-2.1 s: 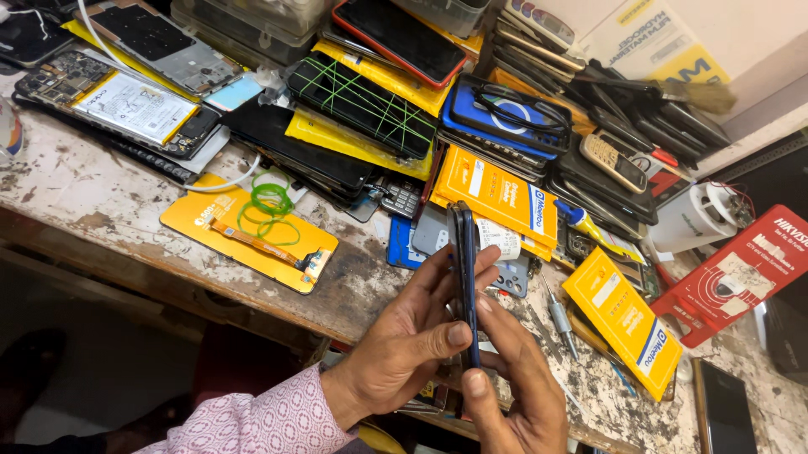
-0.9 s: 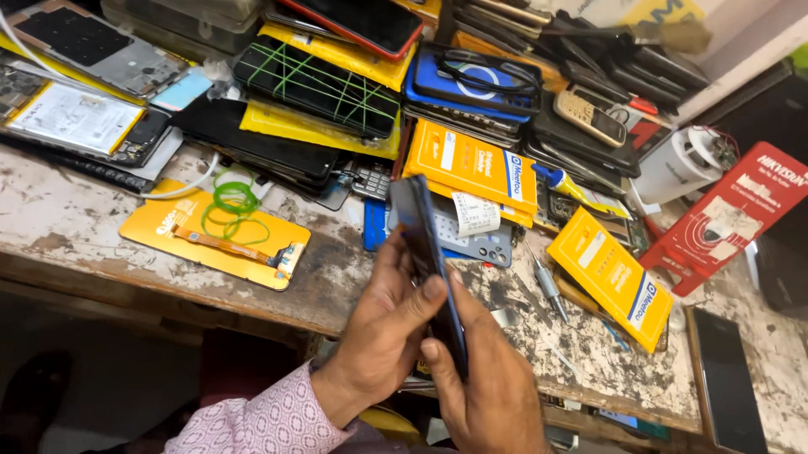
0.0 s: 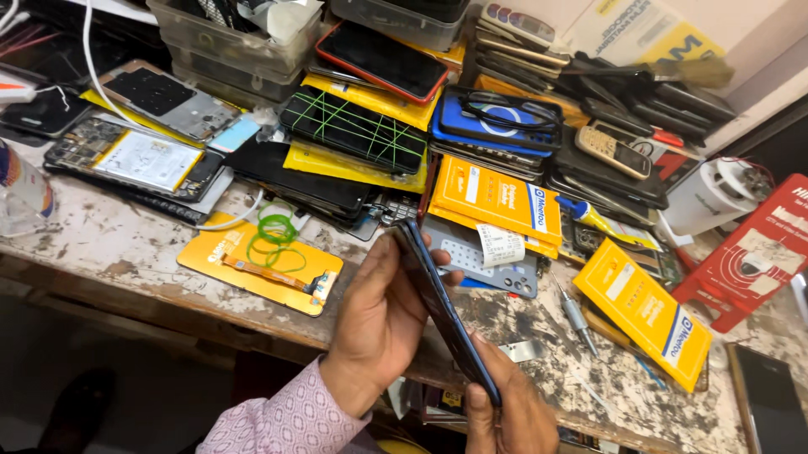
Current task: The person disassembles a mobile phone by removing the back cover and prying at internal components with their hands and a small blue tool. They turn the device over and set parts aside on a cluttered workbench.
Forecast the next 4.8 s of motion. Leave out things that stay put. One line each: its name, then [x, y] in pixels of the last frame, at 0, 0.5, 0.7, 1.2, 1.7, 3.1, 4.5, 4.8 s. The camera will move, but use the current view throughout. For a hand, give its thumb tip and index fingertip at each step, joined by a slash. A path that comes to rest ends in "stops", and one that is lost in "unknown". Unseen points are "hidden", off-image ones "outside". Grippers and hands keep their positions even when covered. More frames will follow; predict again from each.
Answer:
blue smartphone with Meetoo screen film: [444, 313] [443, 320] [446, 318] [444, 321] [440, 323] [432, 328] [439, 321] [438, 323]
left hand: [386, 247]/[412, 240] [387, 250]/[397, 240] [394, 256]/[403, 245] [398, 265]/[403, 254] [396, 267]/[400, 257] [392, 300]/[389, 271] [375, 277]/[379, 260] [373, 276]/[380, 258]
right hand: [473, 373]/[481, 340] [475, 371]/[485, 349] [467, 348]/[491, 323] [465, 331]/[482, 320] [473, 334]/[479, 310] [476, 361]/[480, 343] [462, 348]/[478, 319] [470, 353]/[481, 336]

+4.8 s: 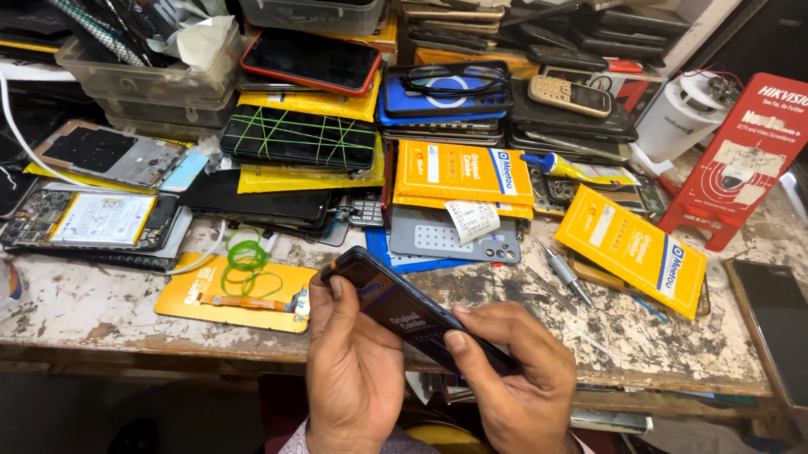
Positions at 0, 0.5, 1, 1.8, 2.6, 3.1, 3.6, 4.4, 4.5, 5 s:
blue smartphone with Meetoo screen film: [414, 315] [419, 318] [443, 333] [490, 339] [524, 302] [533, 301] [519, 309] [502, 314] stops
left hand: [338, 283]/[342, 263] [362, 290]/[361, 271] [410, 297]/[400, 277] [460, 295]/[471, 270] [507, 323]/[507, 286] [516, 325]/[517, 287] [499, 328]/[500, 302] [481, 327]/[477, 304] [482, 325]/[477, 304] [462, 314]/[463, 286]
right hand: [453, 339]/[460, 319] [438, 323]/[448, 283] [461, 296]/[471, 269] [539, 289]/[550, 264] [580, 297]/[597, 253] [554, 304]/[563, 282] [546, 324]/[551, 301] [559, 318]/[569, 302] [556, 317]/[567, 301] [572, 312]/[587, 293]

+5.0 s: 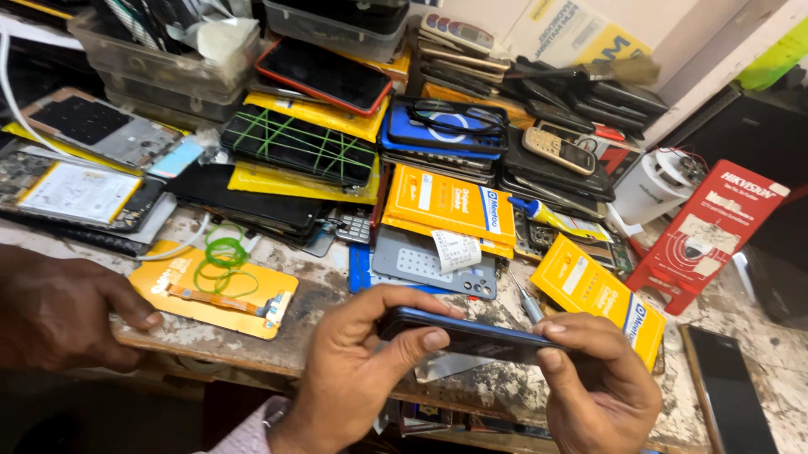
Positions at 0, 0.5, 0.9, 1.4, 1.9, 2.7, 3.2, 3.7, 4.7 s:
blue smartphone with Meetoo screen film: [477, 338] [448, 333] [443, 328] [460, 320] [483, 321] [489, 333] [478, 334] [461, 334] [464, 331]
left hand: [442, 338]/[446, 310] [451, 346]/[453, 319] [439, 332]/[449, 309] [444, 326]/[443, 289] [480, 352]/[476, 298] [471, 358]/[473, 317] [443, 346]/[442, 319] [435, 342]/[435, 316] [432, 338]/[430, 288]
right hand: [543, 348]/[559, 331] [470, 341]/[480, 316] [476, 339]/[488, 315] [498, 332]/[506, 303] [557, 324]/[570, 299] [530, 343]/[542, 329] [555, 349]/[566, 341] [515, 358]/[522, 328] [517, 345]/[526, 320]

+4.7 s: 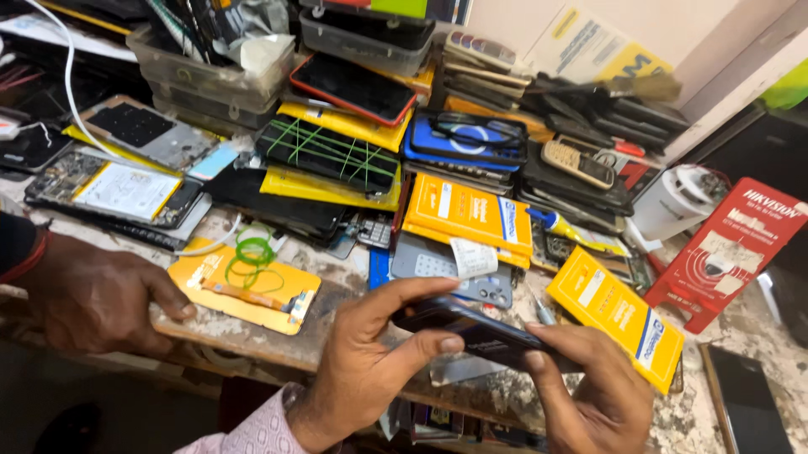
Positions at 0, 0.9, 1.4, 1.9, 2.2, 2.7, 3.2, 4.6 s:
blue smartphone with Meetoo screen film: [482, 337] [459, 268] [512, 293] [377, 287] [137, 258] [166, 269] [222, 281] [449, 328]
left hand: [452, 341]/[451, 292] [445, 305]/[453, 275] [487, 334]/[496, 304] [363, 300]/[364, 262] [123, 268]/[117, 233] [155, 269]/[156, 243] [198, 287]/[200, 249] [372, 432]/[388, 402]
right hand: [535, 354]/[545, 330] [484, 239]/[485, 216] [536, 277]/[535, 260] [495, 236]/[478, 222] [280, 280]/[268, 268] [270, 282]/[259, 267] [308, 244]/[295, 236] [479, 389]/[476, 323]

